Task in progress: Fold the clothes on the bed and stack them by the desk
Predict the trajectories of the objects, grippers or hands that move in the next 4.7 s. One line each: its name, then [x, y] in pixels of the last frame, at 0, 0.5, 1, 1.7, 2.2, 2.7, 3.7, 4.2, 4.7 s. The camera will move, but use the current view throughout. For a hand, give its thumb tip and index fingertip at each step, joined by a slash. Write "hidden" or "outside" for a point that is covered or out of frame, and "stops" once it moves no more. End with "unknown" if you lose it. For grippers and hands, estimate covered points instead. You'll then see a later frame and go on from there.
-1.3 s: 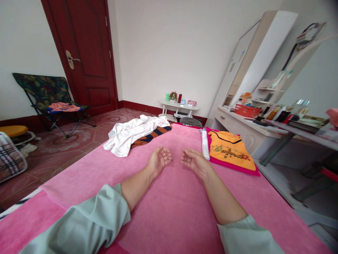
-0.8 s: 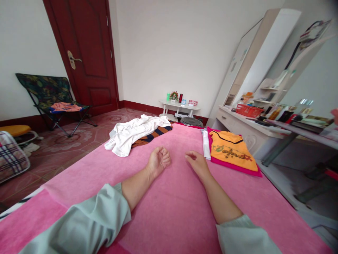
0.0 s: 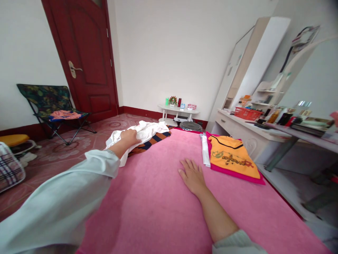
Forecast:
white T-shirt: [140, 135] [140, 142] [158, 187] [169, 184] [172, 194] [167, 191] [179, 194] [186, 170] [209, 213]
left hand: [141, 141]/[136, 136] [179, 148]/[183, 147] [170, 163]/[172, 156] [141, 161]/[144, 160] [135, 202]/[135, 201] [130, 139]/[126, 137] [172, 161]/[168, 142] [165, 164]/[166, 162] [139, 197]/[143, 196]
right hand: [180, 170]/[181, 161] [197, 155]/[191, 154] [189, 161]/[194, 153] [210, 161]/[214, 153] [202, 163]/[201, 158] [208, 148]/[215, 138] [205, 143]/[206, 142] [234, 135]/[240, 134] [273, 129]/[243, 142]

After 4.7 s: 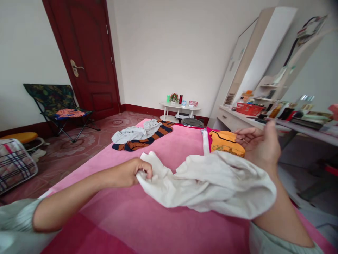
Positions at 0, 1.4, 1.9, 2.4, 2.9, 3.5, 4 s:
white T-shirt: [206, 182] [193, 196] [195, 199] [187, 147] [185, 147] [185, 158] [179, 170]
left hand: [147, 182]/[150, 182] [135, 211]/[140, 199] [109, 150]/[118, 144] [155, 116]/[151, 108] [161, 183]/[170, 176] [125, 148]/[129, 151] [136, 181]/[136, 185]
right hand: [267, 121]/[240, 133] [236, 205]/[230, 187] [280, 195]/[269, 182] unknown

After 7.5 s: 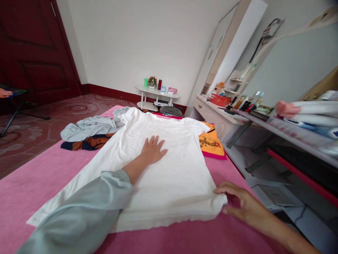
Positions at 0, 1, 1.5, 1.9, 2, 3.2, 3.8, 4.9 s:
white T-shirt: [156, 169] [158, 169] [159, 174] [157, 171] [157, 170] [152, 161] [150, 159] [142, 163]
left hand: [167, 150]/[164, 141] [53, 228]/[84, 215] [60, 198]/[68, 213] unknown
right hand: [221, 205]/[216, 196] [223, 203]/[212, 192] [236, 215]/[223, 203] unknown

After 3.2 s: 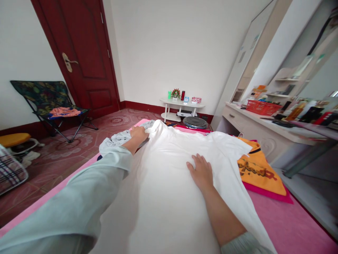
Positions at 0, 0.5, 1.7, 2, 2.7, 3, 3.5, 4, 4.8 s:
white T-shirt: [174, 183] [172, 182] [163, 188] [160, 188] [180, 185] [183, 178] [188, 181] stops
left hand: [147, 134]/[144, 131] [141, 116]/[140, 114] [105, 185]/[98, 188] [104, 201]/[107, 187] [146, 225]/[166, 212] outside [177, 167]/[175, 156] [177, 167]/[176, 156] unknown
right hand: [189, 162]/[193, 156] [189, 162]/[192, 156] [179, 151]/[178, 149] [165, 140]/[165, 139] [184, 127]/[184, 127] [188, 144]/[188, 142] [196, 147]/[199, 139] [199, 143]/[196, 137] [191, 135]/[193, 129]

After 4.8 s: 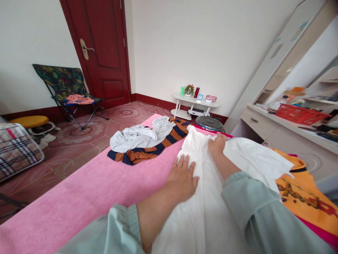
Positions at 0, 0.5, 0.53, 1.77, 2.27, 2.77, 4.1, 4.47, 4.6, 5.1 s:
white T-shirt: [207, 190] [207, 191] [206, 191] [209, 199] [225, 248] outside [230, 206] [231, 212] [221, 212] [222, 233]
right hand: [213, 139]/[215, 132] [186, 143]/[189, 137] [187, 143]/[190, 136] [205, 150]/[209, 144] [200, 207]/[194, 183] outside [276, 171]/[275, 171] [247, 153]/[244, 148] [227, 154]/[224, 146] outside

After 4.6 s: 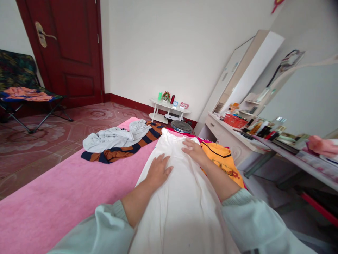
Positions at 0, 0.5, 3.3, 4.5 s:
white T-shirt: [180, 187] [179, 200] [172, 182] [173, 176]
left hand: [172, 167]/[170, 157] [172, 168]/[172, 159] [184, 229]/[186, 219] [172, 168]/[174, 165]
right hand: [185, 147]/[184, 142] [217, 218]/[216, 213] unknown

